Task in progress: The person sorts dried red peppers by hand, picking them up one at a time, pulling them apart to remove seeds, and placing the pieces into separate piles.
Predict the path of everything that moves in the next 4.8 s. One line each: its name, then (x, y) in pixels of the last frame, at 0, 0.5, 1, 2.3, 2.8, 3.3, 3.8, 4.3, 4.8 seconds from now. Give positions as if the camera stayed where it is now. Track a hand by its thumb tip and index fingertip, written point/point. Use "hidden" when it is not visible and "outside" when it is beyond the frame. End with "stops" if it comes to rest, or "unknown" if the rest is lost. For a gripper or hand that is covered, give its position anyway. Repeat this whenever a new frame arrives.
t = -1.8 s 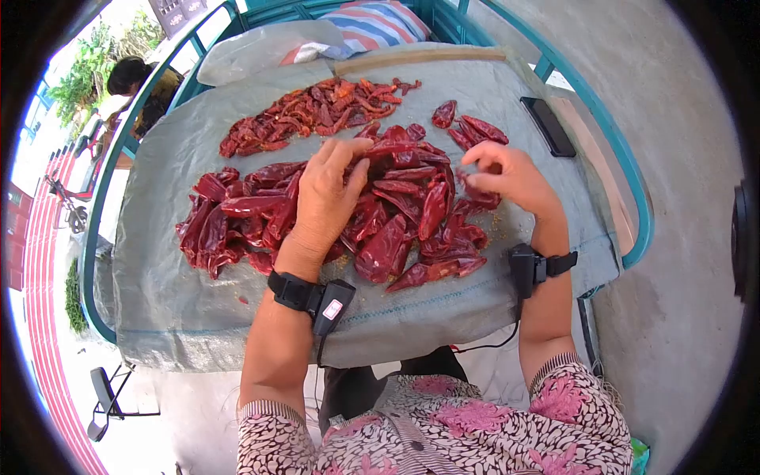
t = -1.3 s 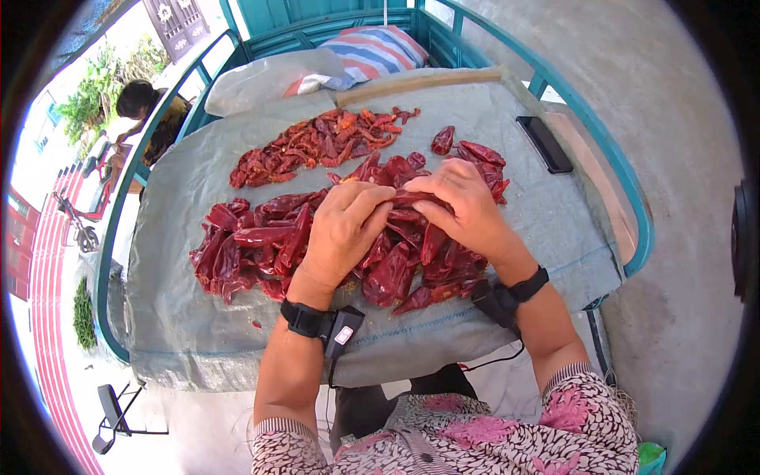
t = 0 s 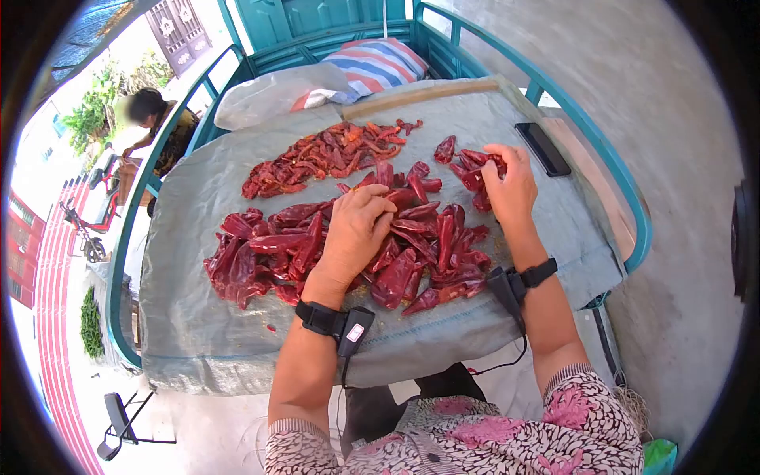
glossy red dried pepper: (400, 197) (398, 184) (400, 187) (418, 188) (427, 194) (457, 169) (475, 166) (468, 167) hidden
small tapered red pepper: hidden hidden hidden hidden (420, 220) (427, 227) (414, 209) (453, 191) (453, 191)
left hand: (388, 217)/(388, 208) (385, 208)/(384, 199) (388, 211)/(387, 193) (416, 241)/(414, 217) (404, 228)/(396, 220) (410, 243)/(414, 224) (396, 217)/(395, 204) (410, 229)/(407, 209) (429, 262)/(440, 228)
right hand: (486, 163)/(488, 149) (468, 202)/(458, 190) (464, 211)/(454, 199) (435, 191)/(435, 171) (431, 206)/(431, 180) (454, 175)/(456, 155) (454, 170)/(460, 150) (459, 175)/(460, 160) (477, 160)/(479, 157)

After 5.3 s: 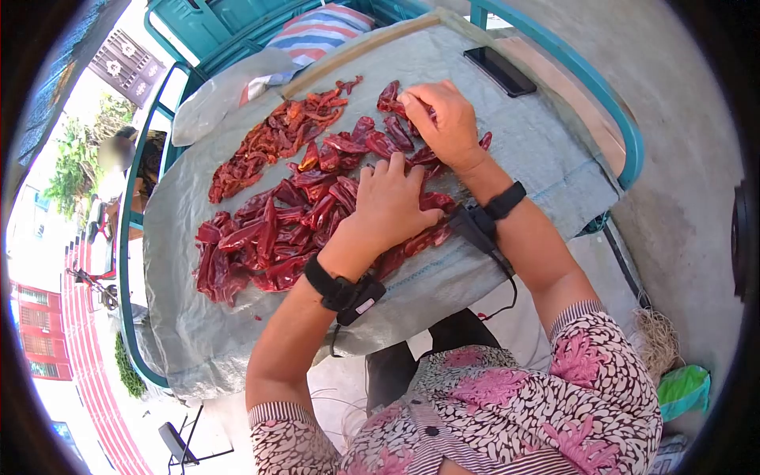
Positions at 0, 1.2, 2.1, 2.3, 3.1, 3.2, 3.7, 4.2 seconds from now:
broad wrinkled red pepper: hidden (360, 152) (359, 153) (357, 153) (391, 129) (402, 148) stops
left hand: (436, 214)/(419, 172) (369, 155)/(353, 130) (386, 163)/(352, 115) (384, 163)/(345, 116) (385, 165)/(361, 127) (380, 162)/(360, 128) (348, 144)/(332, 126) (366, 167)/(360, 144)
right hand: (403, 101)/(405, 95) (389, 124)/(388, 104) (376, 145)/(362, 123) (376, 147)/(362, 129) (415, 102)/(410, 77) (417, 96)/(419, 70) (392, 125)/(381, 94) (392, 158)/(381, 138)

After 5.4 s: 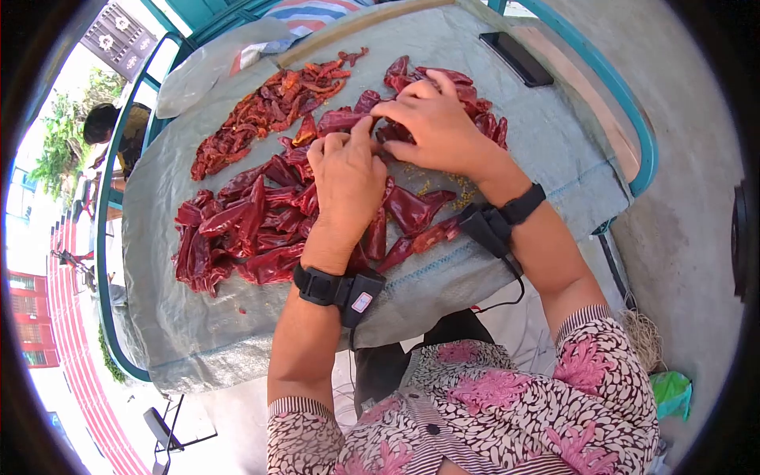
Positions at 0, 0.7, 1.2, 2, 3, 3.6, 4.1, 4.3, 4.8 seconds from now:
narrow red pepper with pale patches: (435, 235) (448, 219) (416, 160) (399, 147) (410, 171) hidden hidden hidden hidden
wide triangular dark red pepper: (414, 208) (399, 177) (387, 154) (418, 162) hidden (391, 180) (391, 198) stops
long smooth red pepper: (343, 121) (343, 121) (343, 121) (343, 121) (349, 118) (363, 130) (227, 121) (167, 107) (359, 111)
left hand: (373, 157)/(372, 119) (447, 234)/(455, 197) (400, 147)/(393, 131) (356, 138)/(378, 130) (346, 129)/(321, 90) (351, 139)/(357, 124) (212, 149)/(226, 116) (154, 129)/(181, 86) (352, 137)/(353, 99)
right hand: (390, 140)/(380, 116) (424, 81)/(418, 56) (396, 118)/(395, 108) (397, 114)/(386, 104) (427, 189)/(415, 162) (409, 191)/(392, 167) (373, 115)/(350, 104) (371, 117)/(354, 112) (423, 125)/(423, 119)

